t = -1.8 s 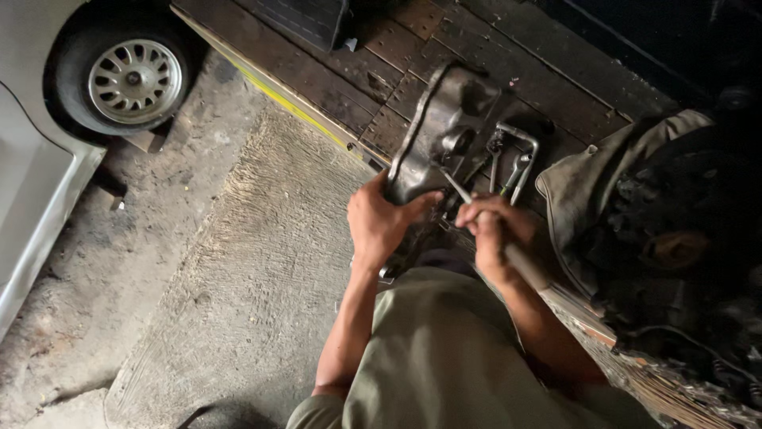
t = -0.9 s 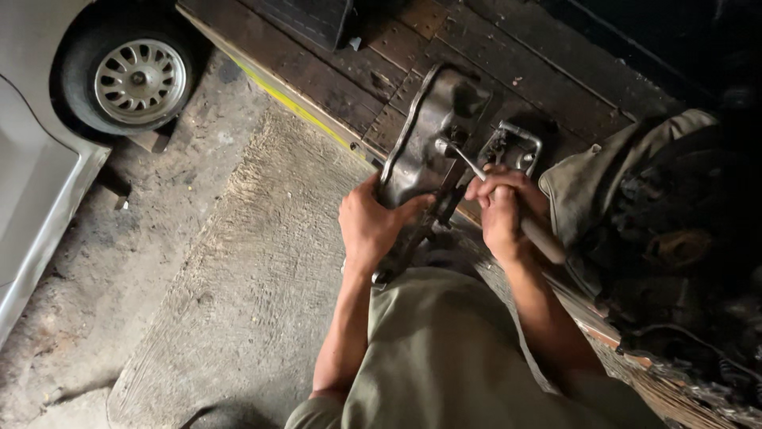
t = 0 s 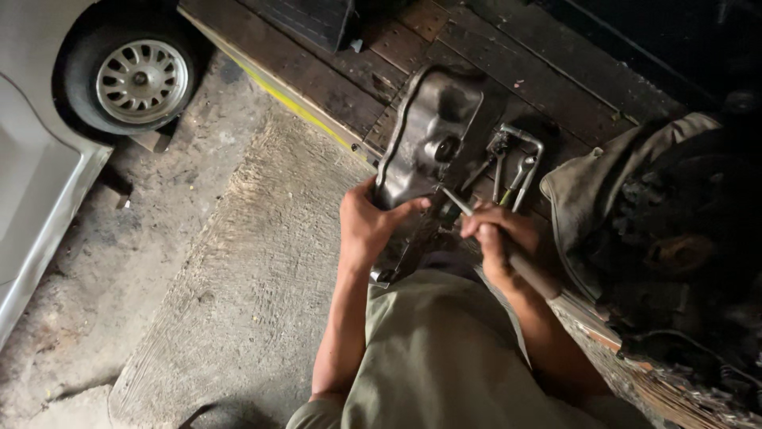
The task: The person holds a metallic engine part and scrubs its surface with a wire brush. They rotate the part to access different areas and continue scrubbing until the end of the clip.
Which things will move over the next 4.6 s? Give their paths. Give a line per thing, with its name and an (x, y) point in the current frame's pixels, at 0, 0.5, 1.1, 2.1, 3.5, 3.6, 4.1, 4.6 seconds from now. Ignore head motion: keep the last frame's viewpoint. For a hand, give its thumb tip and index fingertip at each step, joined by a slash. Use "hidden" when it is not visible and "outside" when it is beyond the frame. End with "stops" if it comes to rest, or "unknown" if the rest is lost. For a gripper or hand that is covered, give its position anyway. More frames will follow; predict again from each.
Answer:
metal Suzuki valve cover: (426, 169) (426, 168) (415, 164) (447, 170) (358, 153) (358, 152) (362, 143) (375, 132)
wooden-handled wire brush: (479, 167) (479, 167) (479, 167) (479, 167) (479, 167) (479, 167) (479, 167) (502, 148)
brown-handled screwdriver: (500, 241) (487, 227) (545, 205) (524, 204) (511, 190) (518, 192) (496, 179) (490, 183)
left hand: (426, 202)/(402, 189) (417, 199)/(399, 188) (355, 170)/(377, 188) (407, 224)/(394, 174) (312, 206)/(325, 192) (311, 204)/(332, 189) (352, 189)/(359, 175) (364, 174)/(369, 165)
right hand: (485, 227)/(470, 228) (473, 211)/(462, 216) (517, 193)/(535, 181) (505, 189)/(513, 170) (514, 194)/(506, 174) (499, 201)/(519, 175) (482, 193)/(499, 161) (462, 174)/(494, 168)

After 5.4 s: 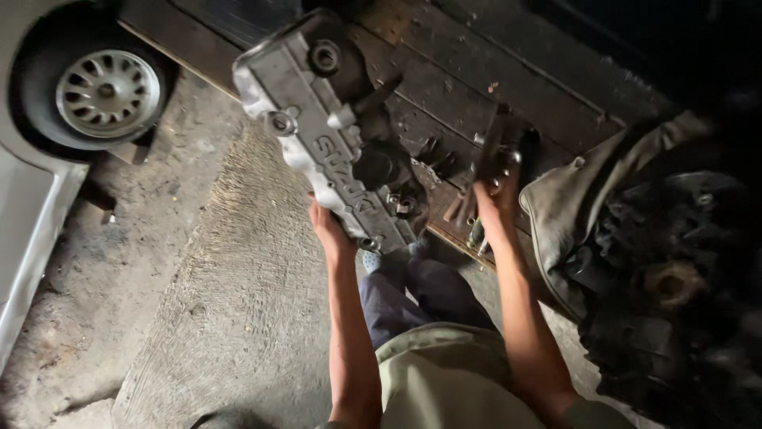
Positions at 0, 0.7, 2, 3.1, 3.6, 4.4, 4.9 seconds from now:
metal Suzuki valve cover: (336, 137) (381, 152) (357, 180) (369, 187) (362, 178) (376, 190) (383, 204)
wooden-handled wire brush: (488, 155) (438, 180) (360, 319) (345, 310) (360, 294) (383, 294) (382, 251)
left hand: (316, 196)/(330, 186) (318, 220)/(338, 241) (316, 222)/(339, 238) (322, 232)/(342, 244) (317, 228)/(335, 238) (334, 231)/(344, 240) (331, 239)/(344, 244)
right hand: (476, 182)/(505, 153) (432, 199)/(455, 138) (415, 254)/(412, 220) (407, 228)/(403, 204) (418, 220)/(427, 208) (434, 220)/(444, 200) (434, 190)/(437, 180)

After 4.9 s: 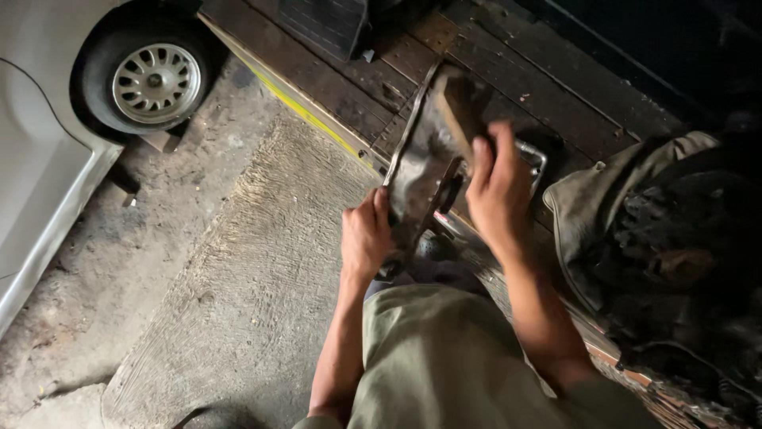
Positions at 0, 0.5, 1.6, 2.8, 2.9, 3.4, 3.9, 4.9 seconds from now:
metal Suzuki valve cover: (426, 167) (453, 198) (659, 364) (722, 361) (731, 358) (748, 351) (743, 336) (732, 334)
wooden-handled wire brush: (467, 129) (493, 218) outside outside outside outside outside outside
left hand: (378, 192)/(386, 202) (401, 209)/(401, 225) (584, 332)/(573, 360) (705, 301)/(674, 301) (702, 295)/(664, 297) (730, 308)/(688, 288) (639, 317)/(585, 288) (661, 281)/(630, 264)
right hand: (480, 144)/(481, 139) (499, 231)/(506, 220) (708, 421)/outside outside outside outside outside outside

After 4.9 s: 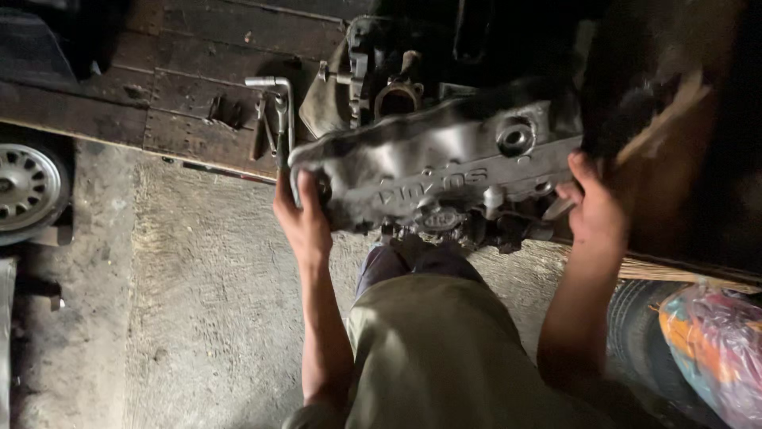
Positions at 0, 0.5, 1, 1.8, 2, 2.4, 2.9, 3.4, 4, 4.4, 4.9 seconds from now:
metal Suzuki valve cover: (438, 164) (426, 157) (421, 160) (418, 166) (416, 168) (416, 170) (413, 167) (416, 162) stops
wooden-handled wire brush: (637, 141) (593, 175) (552, 136) (487, 169) (505, 153) (472, 178) (530, 124) (464, 185) (479, 173) (476, 174) (527, 171)
left hand: (303, 172)/(311, 167) (312, 122)/(307, 108) (300, 128)/(302, 117) (307, 126)/(297, 114) (305, 131)/(297, 117) (304, 128)/(294, 116) (299, 125)/(294, 117) (304, 123)/(295, 112) stops
right hand: (577, 155)/(586, 143) (544, 178)/(562, 173) (551, 153)/(574, 123) (499, 175)/(485, 160) (503, 156)/(489, 141) (496, 173)/(476, 167) (509, 141)/(502, 120) (495, 183)/(469, 170) (495, 173)/(479, 159) (520, 149)/(500, 130) (516, 182)/(518, 151)

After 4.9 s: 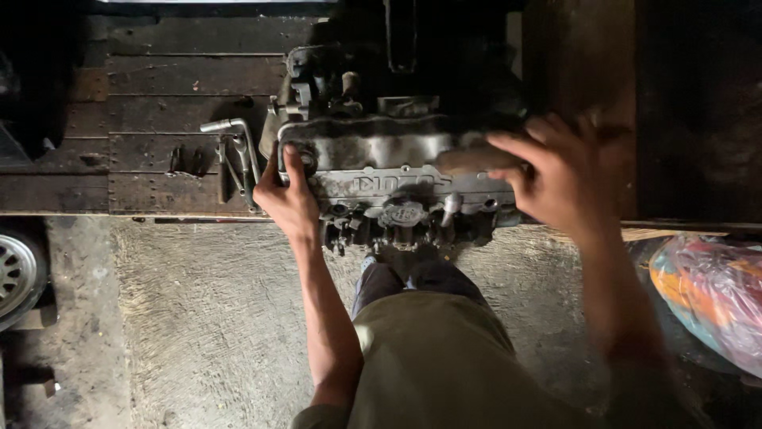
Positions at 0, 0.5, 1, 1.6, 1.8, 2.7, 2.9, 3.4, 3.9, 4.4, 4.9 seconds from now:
metal Suzuki valve cover: (402, 168) (407, 166) (407, 166) (409, 159) (412, 161) (413, 165) (416, 168) (418, 164) (427, 163) (423, 163) (420, 160)
wooden-handled wire brush: (500, 155) (455, 143) (427, 124) (461, 164) (435, 120) (509, 170) (436, 148) (394, 156) (386, 137) (376, 117) (392, 149)
left hand: (289, 146)/(280, 138) (296, 139)/(284, 131) (297, 144)/(283, 137) (300, 141)/(282, 133) (308, 143)/(291, 135) (313, 146)/(294, 136) (311, 143)/(292, 134) (313, 143)/(299, 135) (310, 143)/(303, 136) (308, 142)/(302, 137) (313, 145)/(302, 136)
right hand: (492, 167)/(487, 137) (451, 157)/(467, 123) (424, 140)/(441, 102) (446, 171)/(461, 133) (431, 140)/(446, 107) (494, 187)/(517, 152) (428, 162)/(444, 124) (391, 171)/(402, 135) (384, 158)/(395, 120) (372, 129)/(382, 93) (401, 183)/(406, 112)

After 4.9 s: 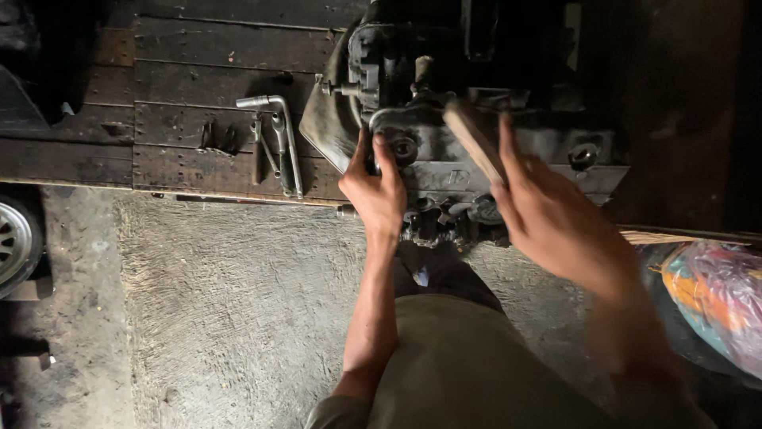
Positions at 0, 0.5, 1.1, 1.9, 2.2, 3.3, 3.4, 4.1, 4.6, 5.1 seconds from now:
metal Suzuki valve cover: (494, 162) (500, 161) (502, 163) (501, 167) (496, 163) (501, 164) (499, 164) (505, 159) stops
wooden-handled wire brush: (482, 153) (482, 160) (480, 135) (492, 176) (485, 146) (488, 150) (464, 102) (475, 100) (481, 132) (482, 165)
right hand: (486, 190)/(505, 114) (480, 191)/(488, 128) (475, 157)/(488, 104) (490, 187)/(493, 129) (482, 168)/(484, 110) (493, 181)/(493, 127) (470, 127)/(475, 82) (475, 121)/(487, 67) (476, 150)/(494, 95) (477, 153)/(492, 104)

